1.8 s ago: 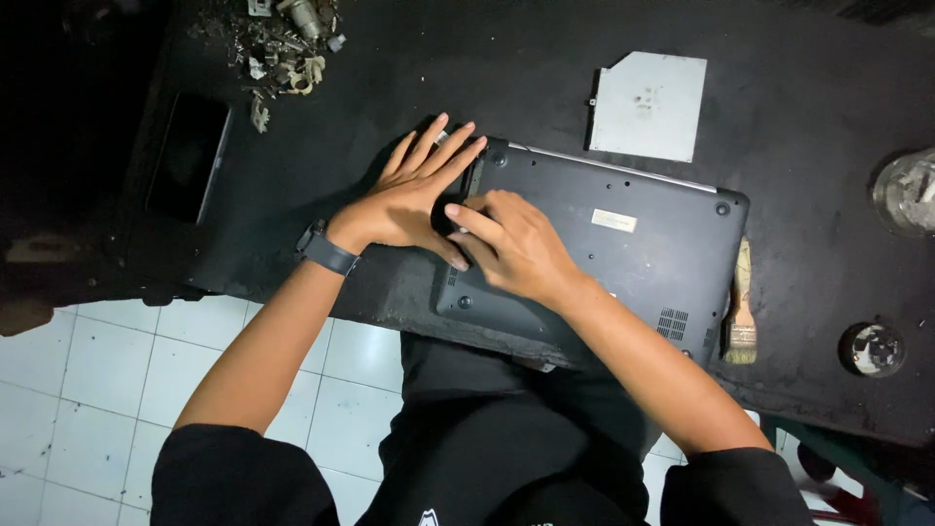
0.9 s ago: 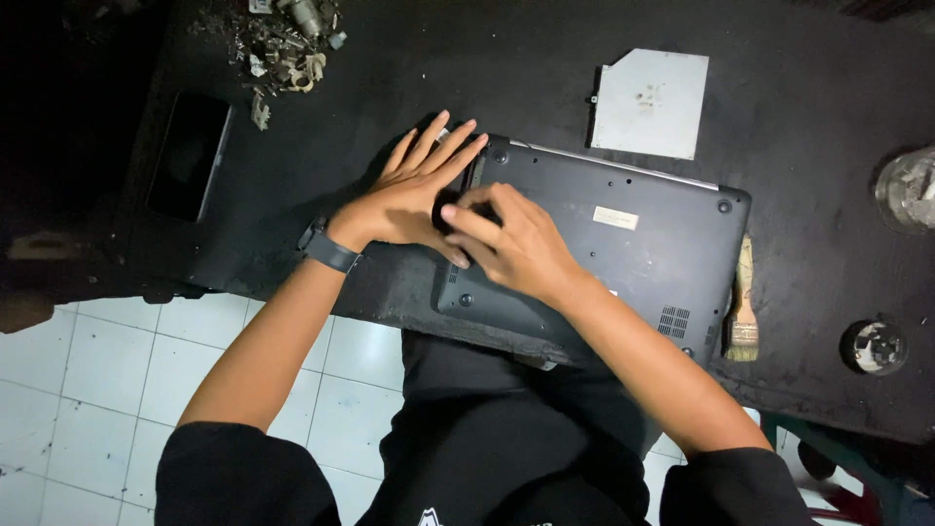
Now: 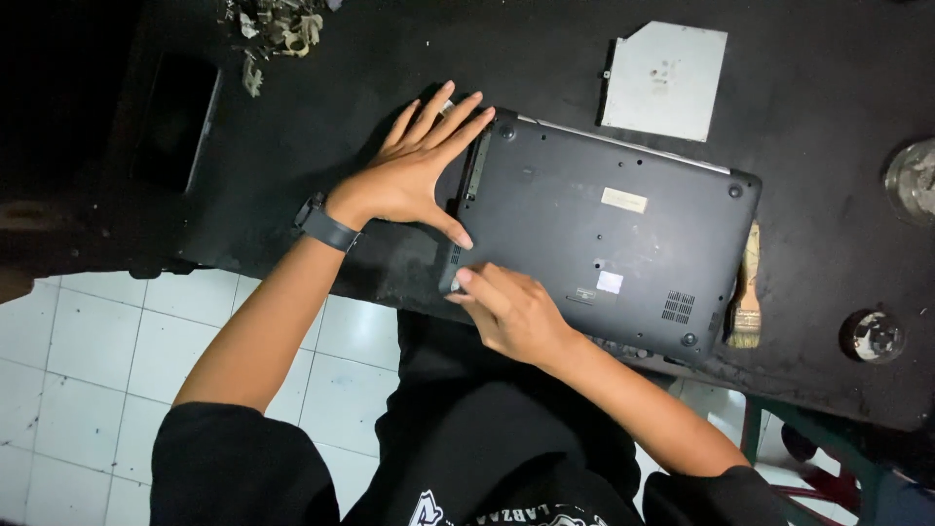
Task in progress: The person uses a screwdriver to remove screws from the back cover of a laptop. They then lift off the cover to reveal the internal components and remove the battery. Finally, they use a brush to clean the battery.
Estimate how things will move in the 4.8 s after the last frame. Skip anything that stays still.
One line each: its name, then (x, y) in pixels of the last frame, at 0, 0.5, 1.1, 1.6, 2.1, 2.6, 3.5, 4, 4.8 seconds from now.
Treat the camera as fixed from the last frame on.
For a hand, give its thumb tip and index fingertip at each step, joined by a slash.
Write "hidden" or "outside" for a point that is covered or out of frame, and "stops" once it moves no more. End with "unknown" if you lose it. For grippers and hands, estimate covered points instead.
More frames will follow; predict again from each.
black and white screwdriver: (459, 283) (462, 277) (460, 296) (463, 303) (675, 275) (631, 271) (723, 274) (617, 308) (577, 322)
right hand: (462, 289)/(463, 275) (451, 293)/(471, 266) (448, 300)/(451, 306) (460, 300)/(448, 306) (632, 269)/(727, 273) (598, 269)/(656, 264) (681, 273)/(798, 269) (588, 321)/(662, 294) (565, 327)/(578, 333)

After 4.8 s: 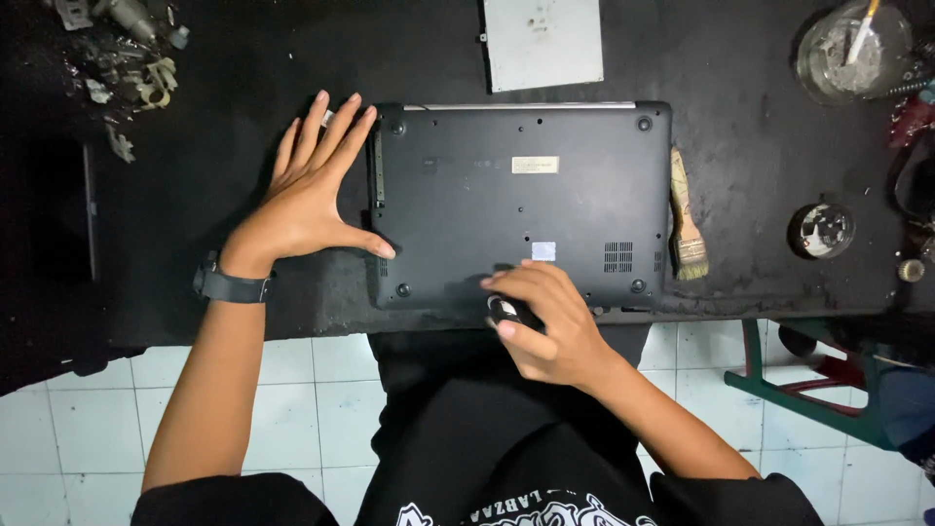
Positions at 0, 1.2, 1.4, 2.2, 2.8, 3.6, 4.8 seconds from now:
black and white screwdriver: (504, 310) (514, 315) (619, 314) (633, 304) (632, 307) (732, 311) (720, 299)
right hand: (500, 315)/(499, 325) (504, 318)/(503, 328) (580, 312)/(639, 317) (603, 299)/(663, 306) (611, 307)/(658, 320) (697, 304)/(788, 323) (689, 302)/(770, 301)

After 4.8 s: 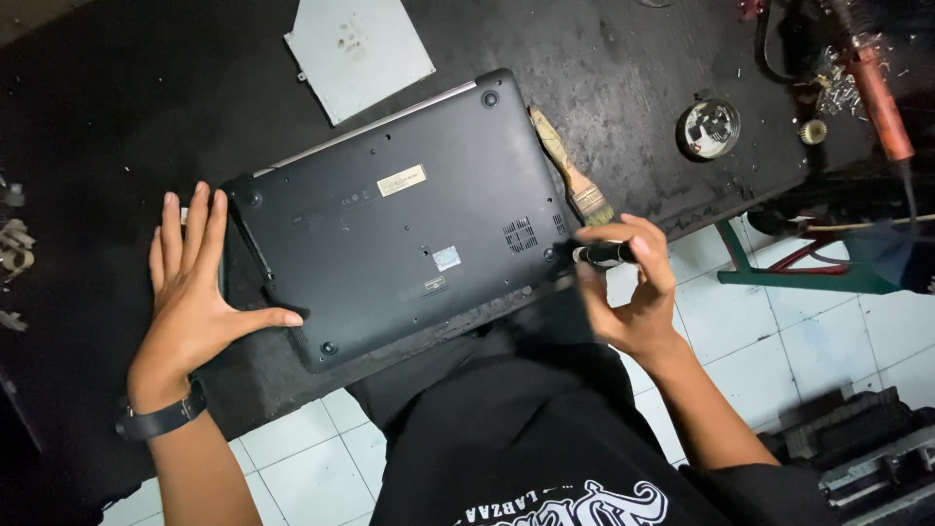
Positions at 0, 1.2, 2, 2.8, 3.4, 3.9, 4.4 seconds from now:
black and white screwdriver: (602, 253) (578, 197) (573, 201) (524, 258) (518, 255) (603, 285) (568, 264)
dark laptop back cover: (405, 225) (405, 225) (405, 225) (406, 223) (407, 225) (399, 229) outside
left hand: (296, 320)/(218, 194) (297, 320)/(217, 191) (297, 321)/(217, 192) (293, 293)/(266, 272) (274, 266)/(252, 276) (265, 293)/(217, 261) outside
right hand: (586, 260)/(633, 246) (568, 206)/(606, 186) (552, 215)/(596, 195) (507, 239)/(490, 229) (497, 236)/(486, 221) (587, 254)/(583, 242) (552, 241)/(547, 224)

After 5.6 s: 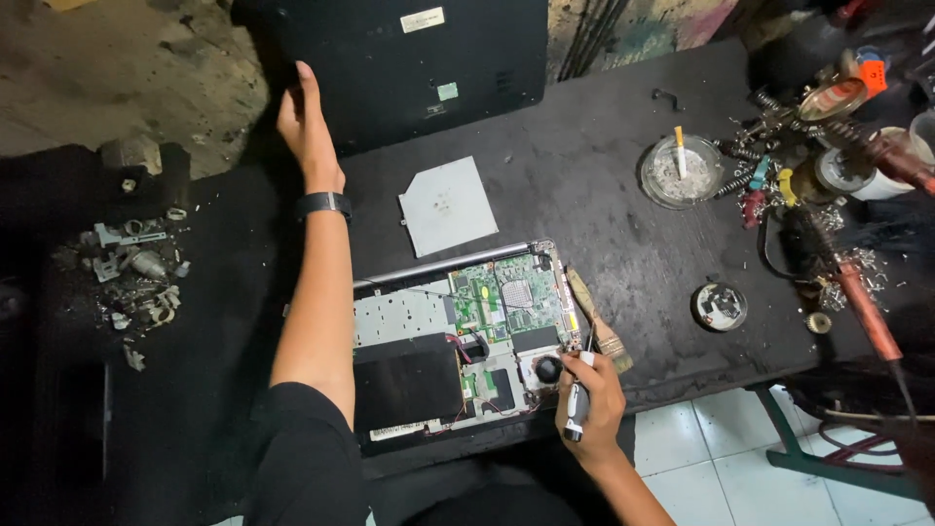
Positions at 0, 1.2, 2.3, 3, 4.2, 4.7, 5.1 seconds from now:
black and white screwdriver: (579, 399) (571, 354) (390, 388) (390, 384) (388, 382) (387, 384) (379, 391)
left hand: (302, 72)/(313, 65) (426, 386)/(413, 339) (384, 365)/(402, 391) (383, 361)/(404, 383) (384, 359)/(405, 378) (381, 365)/(401, 388) (373, 367)/(395, 392)
right hand: (568, 373)/(568, 360) (541, 357)/(604, 313) (470, 335)/(475, 333) (474, 335)/(475, 333) (477, 339)/(480, 341) (468, 337)/(474, 339) (453, 329)/(453, 329)

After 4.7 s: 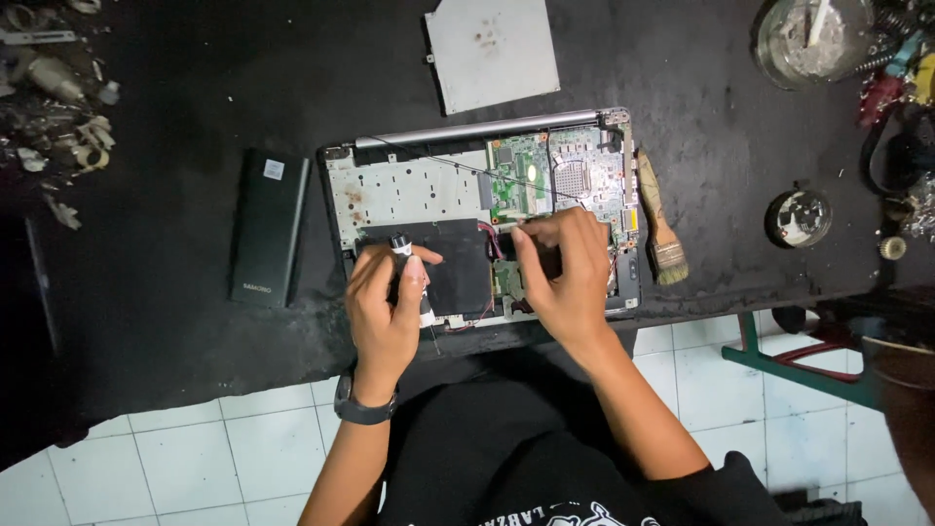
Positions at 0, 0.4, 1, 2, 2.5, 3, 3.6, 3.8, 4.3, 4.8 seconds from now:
black and white screwdriver: (415, 281) (407, 287) (318, 383) (360, 383) (365, 380) (367, 381) (351, 345) (356, 338) (527, 377) (588, 369)
flat black laptop battery: (434, 269) (434, 269) (423, 273) (657, 60) (664, 9) (669, 86) stops
left hand: (411, 257)/(430, 284) (401, 259)/(423, 289) (292, 346)/(346, 376) (354, 345)/(373, 386) (358, 345)/(383, 387) (355, 346)/(383, 383) (349, 343)/(373, 328) (369, 343)/(376, 344) (534, 396)/(548, 370) (533, 392)/(547, 372)
right hand: (516, 230)/(523, 234) (505, 220)/(505, 220) (431, 231)/(433, 219) (684, 74)/(715, 3) (705, 38)/(681, 36) (629, 95)/(634, 73) outside (624, 478)/(586, 483) (540, 398)/(544, 354) (598, 381)/(569, 363)

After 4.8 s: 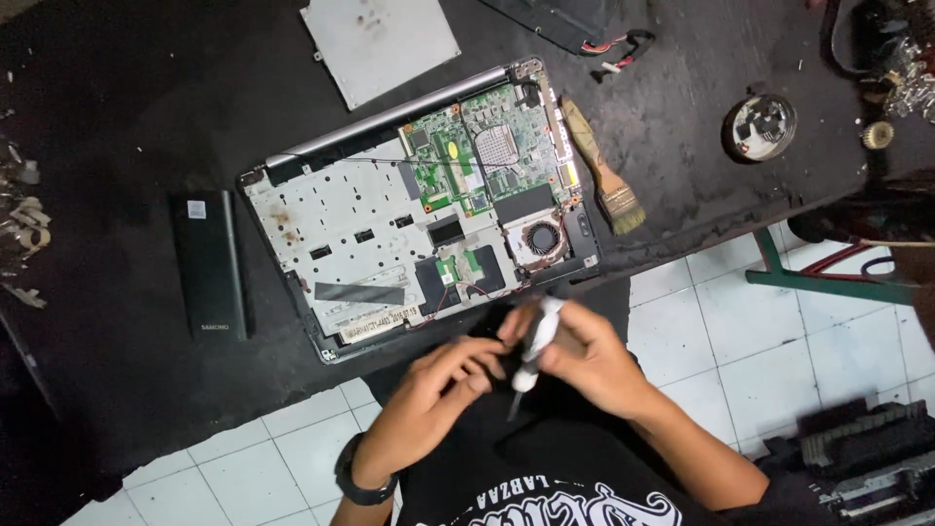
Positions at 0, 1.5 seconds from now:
black and white screwdriver: (536, 345) (615, 114)
flat black laptop battery: (552, 18) outside
left hand: (488, 378)/(506, 353) outside
right hand: (543, 357)/(522, 340) (602, 176)/(623, 171)

